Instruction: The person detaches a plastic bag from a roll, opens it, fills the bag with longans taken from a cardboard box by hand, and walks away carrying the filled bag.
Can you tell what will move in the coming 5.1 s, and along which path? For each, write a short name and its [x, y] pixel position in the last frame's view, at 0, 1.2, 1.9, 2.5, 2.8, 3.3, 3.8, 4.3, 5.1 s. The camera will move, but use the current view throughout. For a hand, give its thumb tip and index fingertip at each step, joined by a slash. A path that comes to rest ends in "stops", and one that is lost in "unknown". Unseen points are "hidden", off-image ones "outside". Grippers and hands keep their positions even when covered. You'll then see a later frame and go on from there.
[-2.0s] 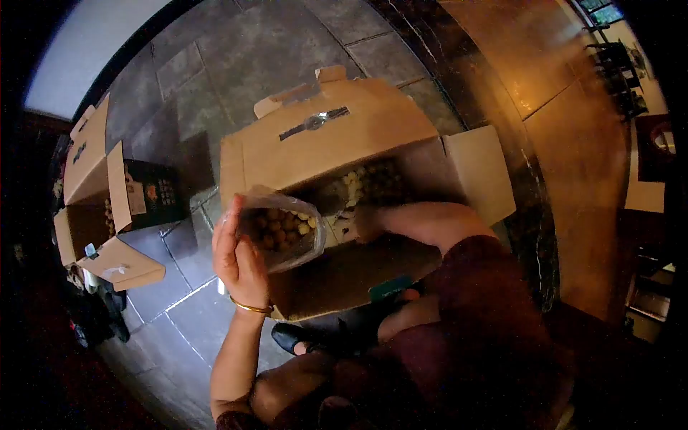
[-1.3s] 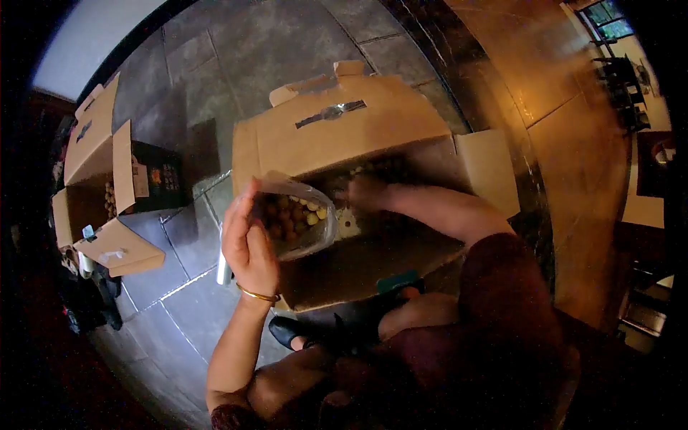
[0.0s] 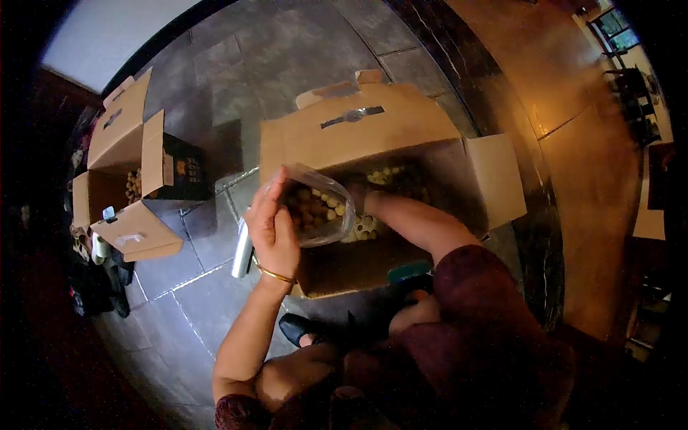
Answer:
left hand: [278, 210]/[284, 173] [277, 208]/[284, 175] [278, 208]/[285, 175] [278, 210]/[285, 175] [279, 209]/[285, 173] [272, 202]/[270, 168] [221, 184]/[215, 157] [274, 207]/[272, 178] [281, 211]/[289, 191]
right hand: [352, 211]/[351, 201] [361, 219]/[359, 218] [335, 225]/[330, 219] [368, 237]/[362, 228] [369, 249]/[360, 239] [347, 235]/[336, 218] [337, 211]/[330, 202] [376, 190]/[368, 193] [330, 215]/[329, 210]

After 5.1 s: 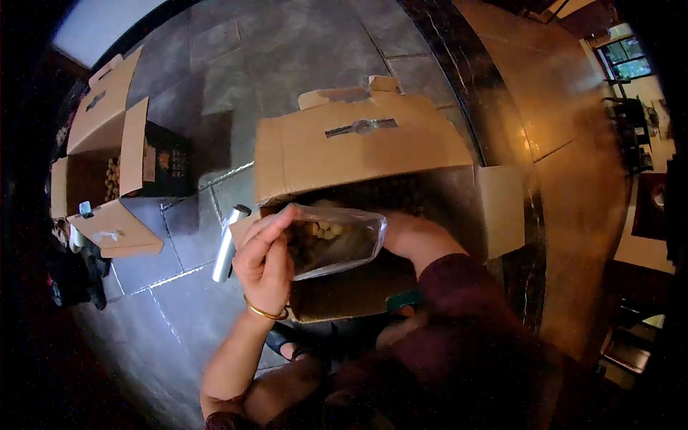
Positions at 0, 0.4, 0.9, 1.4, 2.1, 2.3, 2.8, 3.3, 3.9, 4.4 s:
clear plastic bag of longans: [331, 239] [332, 241] [340, 242] [345, 243] [348, 241] [347, 243] [335, 246] [332, 245] [338, 242] [343, 244]
handful of longans: hidden hidden hidden hidden [418, 245] [416, 263] hidden hidden hidden hidden
left hand: [277, 234]/[288, 214] [279, 233]/[293, 213] [288, 233]/[304, 212] [296, 235]/[312, 209] [297, 242]/[315, 208] [297, 244]/[317, 209] [294, 241]/[315, 208] [293, 242]/[316, 208] [298, 242]/[321, 206] [304, 239]/[329, 206]
right hand: [320, 222]/[318, 217] [358, 202]/[356, 194] [380, 224]/[376, 214] [410, 248]/[403, 240] [420, 257]/[412, 251] [419, 289]/[402, 273] [361, 230]/[354, 240] [383, 210]/[380, 202] [404, 233]/[397, 212] [395, 258]/[383, 245]

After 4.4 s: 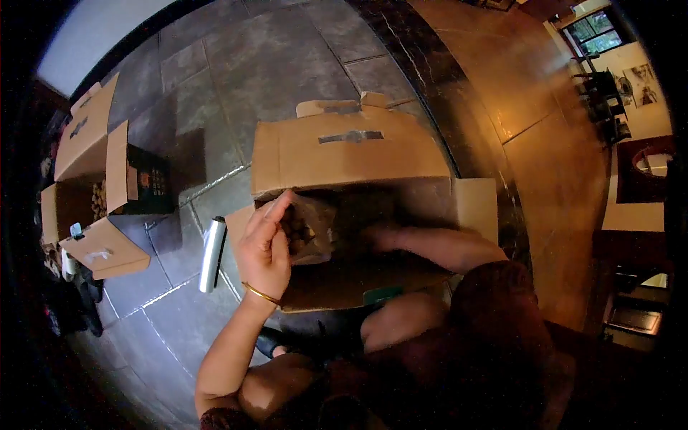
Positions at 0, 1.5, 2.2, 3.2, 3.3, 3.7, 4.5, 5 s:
clear plastic bag of longans: [306, 229] [307, 232] [300, 297] [210, 291] [209, 269] [199, 235] [219, 285] [233, 284]
open cardboard box: [360, 209] [360, 209] [360, 209] [345, 210] [345, 206] [340, 218] [336, 210] [336, 210]
left hand: [272, 228]/[289, 195] [271, 234]/[284, 204] [233, 301]/[229, 275] [188, 312]/[174, 283] [191, 296]/[177, 263] [184, 266]/[165, 239] [223, 315]/[195, 293] [234, 323]/[216, 292]
right hand: [372, 251]/[359, 240] [324, 232]/[337, 232] [374, 296]/[382, 290] [230, 252]/[234, 244] [227, 218]/[234, 213] [226, 197]/[233, 190] [284, 229]/[286, 225] [356, 210]/[339, 202]

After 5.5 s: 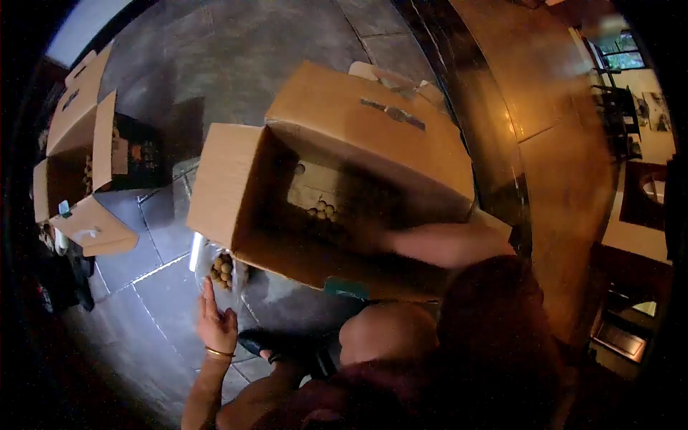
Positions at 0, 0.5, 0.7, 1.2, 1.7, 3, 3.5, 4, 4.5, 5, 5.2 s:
clear plastic bag of longans: [224, 270] [220, 272] [223, 274] [215, 271] [196, 279] [222, 270] [225, 276] stops
handful of longans: hidden hidden hidden [332, 209] [205, 307] hidden hidden hidden hidden hidden hidden
left hand: [225, 312]/[205, 277] [226, 302]/[196, 270] [231, 302]/[206, 269] [223, 298]/[192, 265] [224, 306]/[181, 281] [228, 295]/[198, 270] [232, 292]/[201, 266] [232, 288]/[204, 264] [228, 289]/[200, 265] [227, 295]/[198, 268] [226, 299]/[190, 272]
right hand: [341, 240]/[338, 214] [323, 236]/[328, 221] [320, 243]/[323, 232] [323, 212]/[323, 203] [180, 291]/[187, 292] [289, 205]/[293, 200] [308, 230]/[299, 224] [320, 243]/[321, 231] [325, 243]/[323, 230] [323, 246]/[317, 233] [322, 229]/[317, 220]

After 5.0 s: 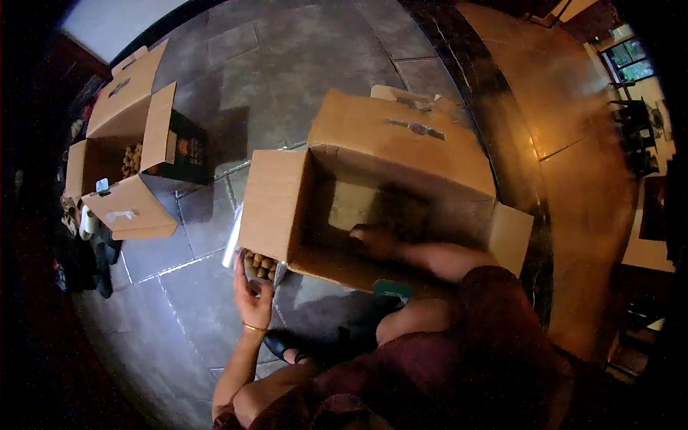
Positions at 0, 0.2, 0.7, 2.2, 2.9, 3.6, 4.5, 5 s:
clear plastic bag of longans: [262, 267] [260, 265] [240, 263] [268, 269] [264, 265] [246, 265] [269, 268] [269, 276]
handful of longans: hidden [364, 228] [244, 299] hidden hidden hidden hidden hidden
left hand: [263, 284]/[238, 254] [261, 288]/[229, 257] [257, 293]/[221, 267] [277, 281]/[249, 255] [270, 284]/[239, 257] [261, 297]/[223, 272] [272, 289]/[238, 263] [277, 284]/[249, 259]
right hand: [356, 249]/[351, 237] [359, 230]/[354, 222] [220, 284]/[225, 281] [393, 235]/[397, 217] [389, 257]/[386, 249] [232, 278]/[238, 278] [411, 215]/[408, 210] [404, 222]/[402, 212]

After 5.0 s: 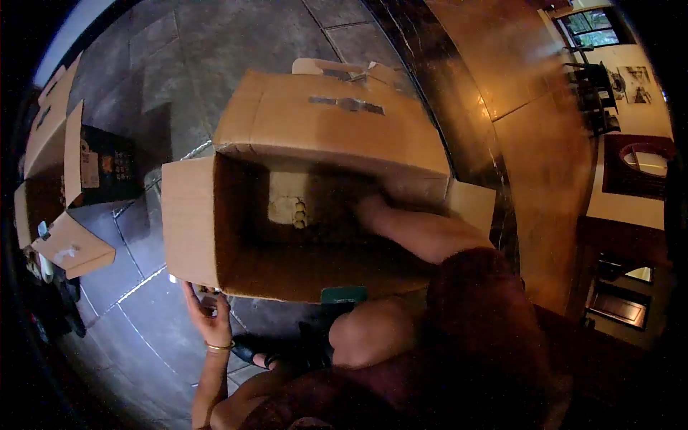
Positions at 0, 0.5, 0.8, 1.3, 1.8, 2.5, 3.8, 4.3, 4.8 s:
clear plastic bag of longans: [209, 292] [205, 288] [207, 287] [207, 287] [204, 285] [192, 285] [202, 285] [204, 289] [204, 291]
left hand: [219, 299]/[183, 277] [214, 298]/[179, 276] [212, 301]/[177, 277] [213, 304]/[174, 280] [209, 307]/[168, 285] [207, 311]/[161, 292] [210, 305]/[165, 285] stops
right hand: [350, 202]/[347, 191] [344, 235]/[344, 220] [339, 239]/[335, 218] [313, 243]/[310, 230] [323, 248]/[321, 234] [212, 304]/[194, 280] [332, 214]/[333, 197] [293, 242]/[287, 227] [282, 238]/[281, 229]

